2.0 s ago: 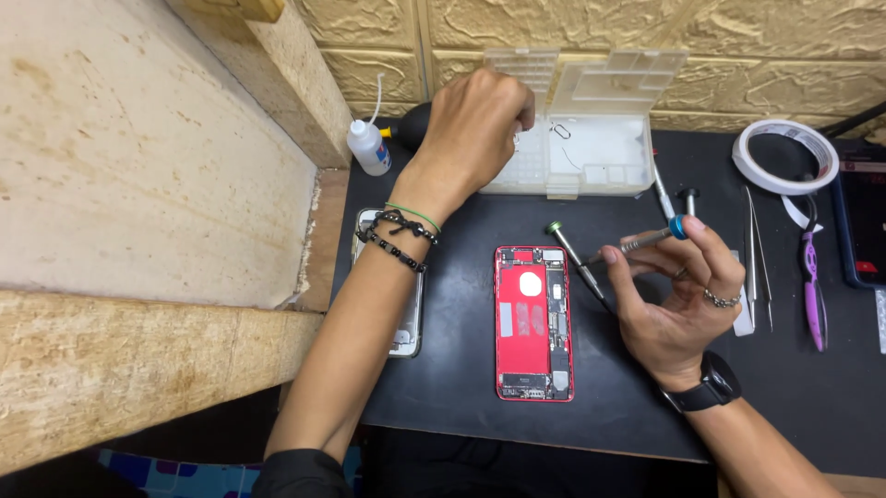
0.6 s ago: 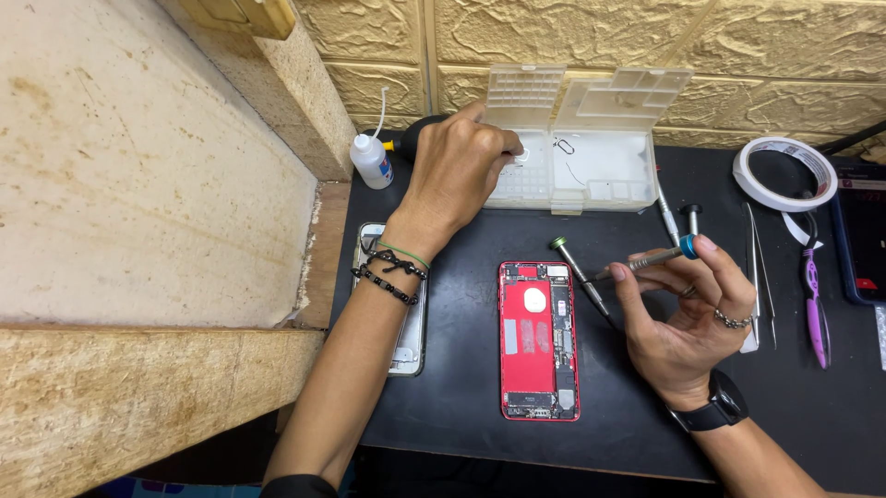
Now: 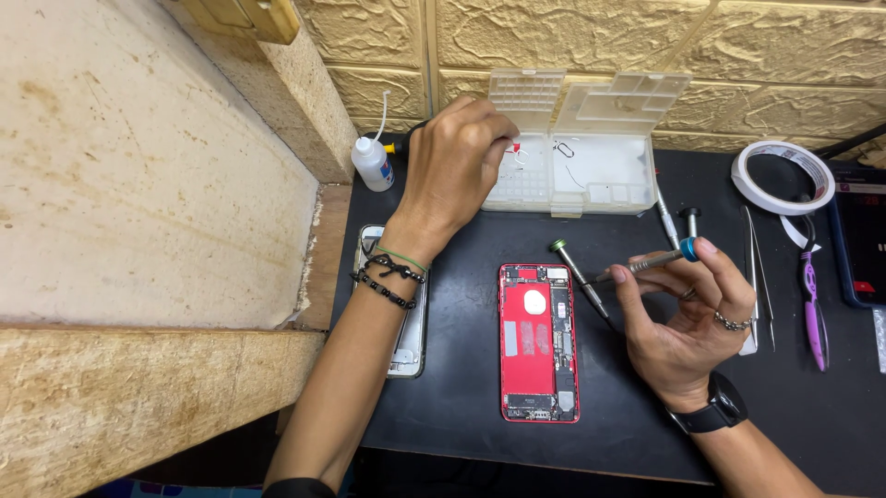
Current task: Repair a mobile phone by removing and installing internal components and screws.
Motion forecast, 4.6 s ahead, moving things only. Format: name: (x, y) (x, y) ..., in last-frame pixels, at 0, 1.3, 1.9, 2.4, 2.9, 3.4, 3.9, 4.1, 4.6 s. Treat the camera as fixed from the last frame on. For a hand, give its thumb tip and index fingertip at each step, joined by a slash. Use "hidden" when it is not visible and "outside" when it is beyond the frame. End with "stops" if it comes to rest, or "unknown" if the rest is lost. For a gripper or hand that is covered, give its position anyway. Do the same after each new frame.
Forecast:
small metal phone bracket: hidden (517, 279) (517, 280) (516, 280) (522, 283) (531, 282) (531, 280) (533, 279) (537, 276)
left hand: (503, 138)/(509, 136) (521, 287)/(505, 272) (519, 286)/(498, 278) (522, 287)/(501, 277) (517, 288)/(514, 277) (517, 288)/(501, 289) (524, 284)/(509, 281) (527, 284)/(512, 278) (525, 272)/(513, 273)

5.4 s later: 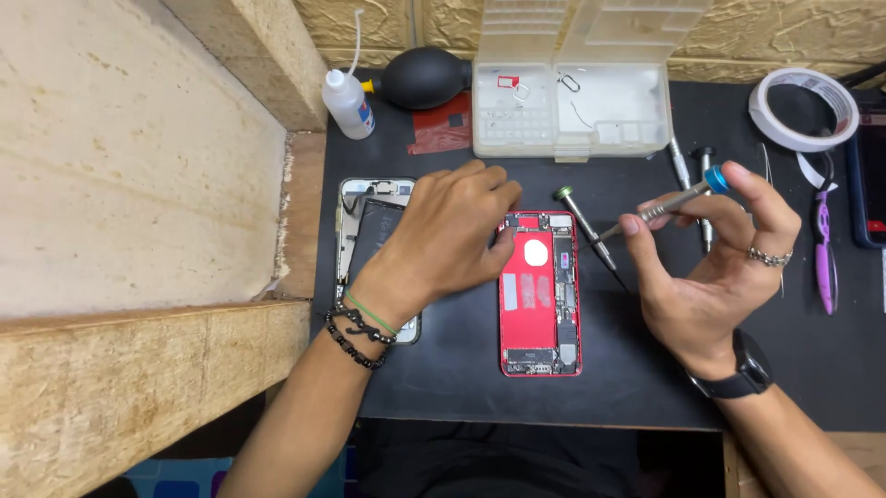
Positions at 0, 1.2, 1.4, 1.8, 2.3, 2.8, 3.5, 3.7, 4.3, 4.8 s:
blue-capped screwdriver: (660, 210) (608, 181) (617, 174) (612, 174) (593, 185) (618, 176) (583, 193) (578, 194) (575, 197) (572, 200)
right hand: (628, 213)/(727, 173) (584, 185)/(673, 152) (595, 177)/(683, 144) (585, 174)/(679, 139) (570, 188)/(651, 155) (592, 171)/(685, 141) (560, 195)/(638, 166) (559, 196)/(633, 167) (556, 199)/(614, 172) (550, 204)/(615, 174)

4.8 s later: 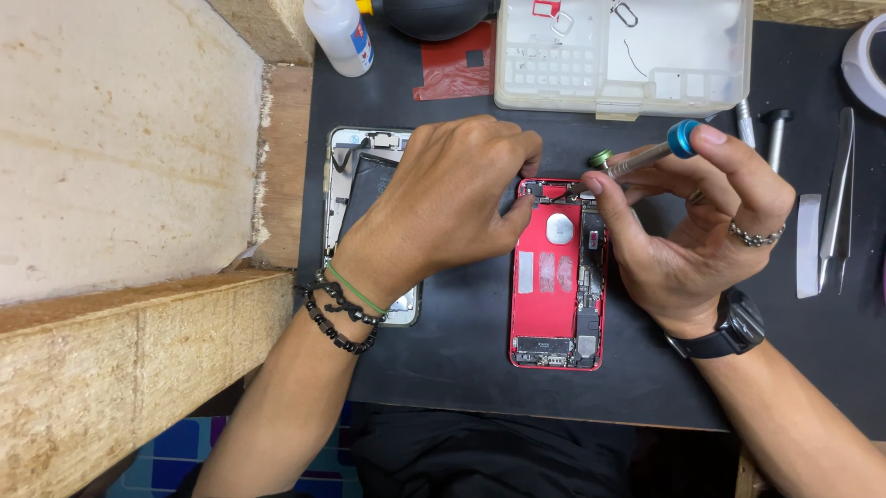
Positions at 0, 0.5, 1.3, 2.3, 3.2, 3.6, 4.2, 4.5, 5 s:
blue-capped screwdriver: (626, 167) (617, 169) (625, 161) (622, 158) (708, 144) (704, 133) (726, 133) (749, 133) (760, 163)
left hand: (522, 198)/(508, 184) (505, 190)/(504, 183) (511, 192)/(509, 181) (514, 201)/(509, 178) (531, 174)/(504, 178) (525, 201)/(517, 172) (528, 199)/(519, 176) (527, 197)/(519, 175) (527, 172)/(501, 166)
right hand: (593, 170)/(695, 138) (598, 171)/(691, 144) (610, 162)/(710, 130) (601, 163)/(701, 125) (689, 135)/(828, 101) (691, 125)/(818, 98) (738, 122)/(851, 89) (797, 121)/outside (787, 145)/outside

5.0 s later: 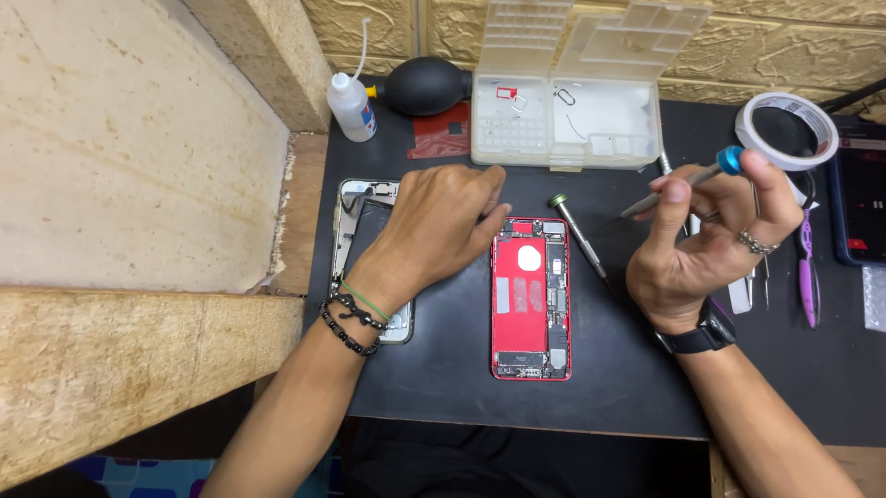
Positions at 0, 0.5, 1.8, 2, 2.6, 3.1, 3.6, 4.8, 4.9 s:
blue-capped screwdriver: (669, 194) (648, 175) (594, 235) stops
red-capped screwdriver: (664, 163) (664, 163) (664, 163) (664, 163) (663, 172) (670, 163) (663, 174) (651, 183) (651, 181)
left hand: (502, 209)/(480, 204) (491, 238)/(484, 216) (495, 234)/(490, 214) (495, 234)/(490, 213) (490, 244)/(483, 215) (490, 247)/(485, 216) (484, 250)/(482, 215) (486, 259)/(484, 215) (485, 258)/(483, 216)
right hand: (685, 181)/(746, 161) (653, 165)/(678, 133) (674, 165)/(683, 147) (691, 178)/(702, 152) (664, 185)/(677, 148) (669, 175)/(679, 144) (670, 185)/(670, 170) (656, 196)/(660, 182) (657, 197)/(659, 182)

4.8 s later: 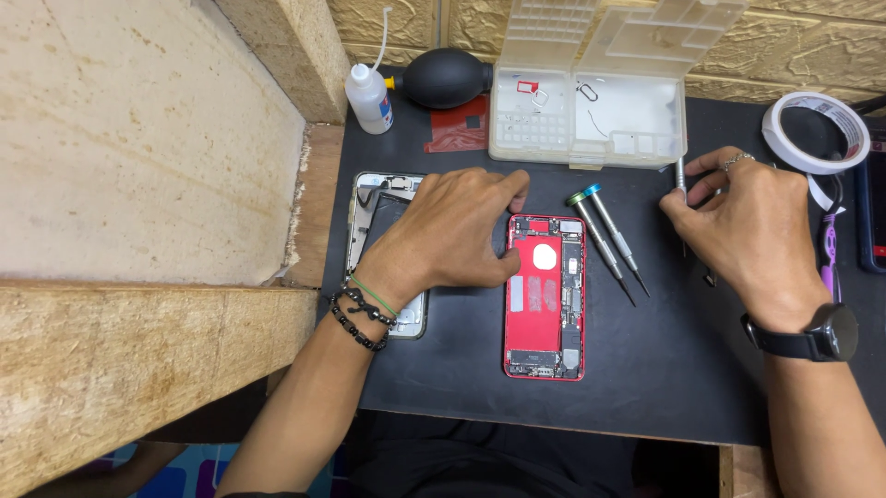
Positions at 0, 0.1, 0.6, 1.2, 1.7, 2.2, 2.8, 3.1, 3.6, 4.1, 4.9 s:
green-capped screwdriver: (604, 248) (604, 248) (604, 248) (604, 248) (604, 248) (604, 248) (604, 248) (602, 246) (614, 246) (614, 235) (633, 196)
right hand: (683, 198)/(687, 184) (684, 199)/(686, 184) (683, 199)/(688, 181) (683, 199)/(689, 184) (686, 200)/(691, 184) (671, 190)/(700, 180) (613, 259)/(615, 212) (605, 259)/(608, 215) (618, 253)/(612, 177) (618, 256)/(600, 176) (626, 210)/(659, 137)

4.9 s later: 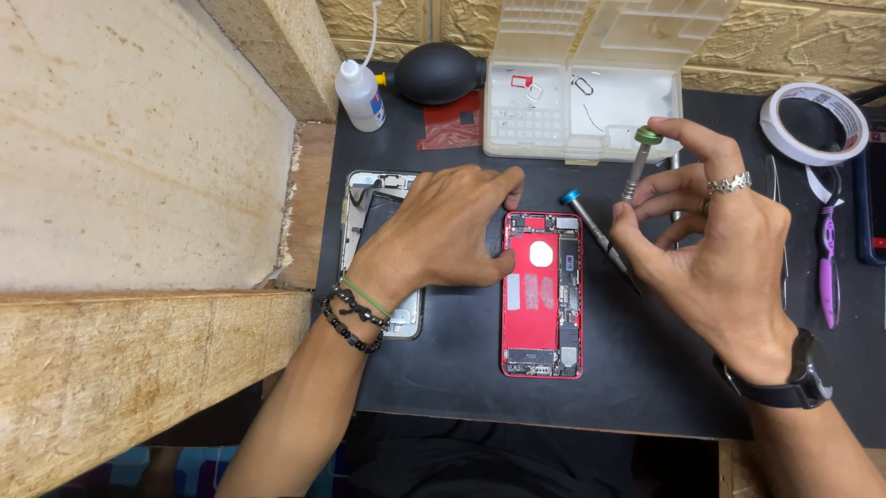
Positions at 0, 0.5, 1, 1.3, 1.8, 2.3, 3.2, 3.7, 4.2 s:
green-capped screwdriver: (629, 190) (616, 184) (606, 195) (603, 195) (662, 163) (644, 220) (593, 185) (596, 189) (574, 197)
left hand: (506, 256)/(503, 210) (506, 258)/(503, 212) (509, 251)/(506, 209) (511, 250)/(505, 207) (513, 253)/(510, 208) (516, 254)/(514, 208) (525, 246)/(506, 206) (514, 246)/(506, 204) (513, 244)/(505, 205)
right hand: (621, 204)/(654, 128) (601, 198)/(671, 131) (589, 207)/(675, 172) (590, 201)/(677, 171) (655, 176)/(702, 104) (650, 237)/(625, 158) (588, 194)/(667, 163) (589, 196)/(682, 161) (563, 210)/(654, 175)

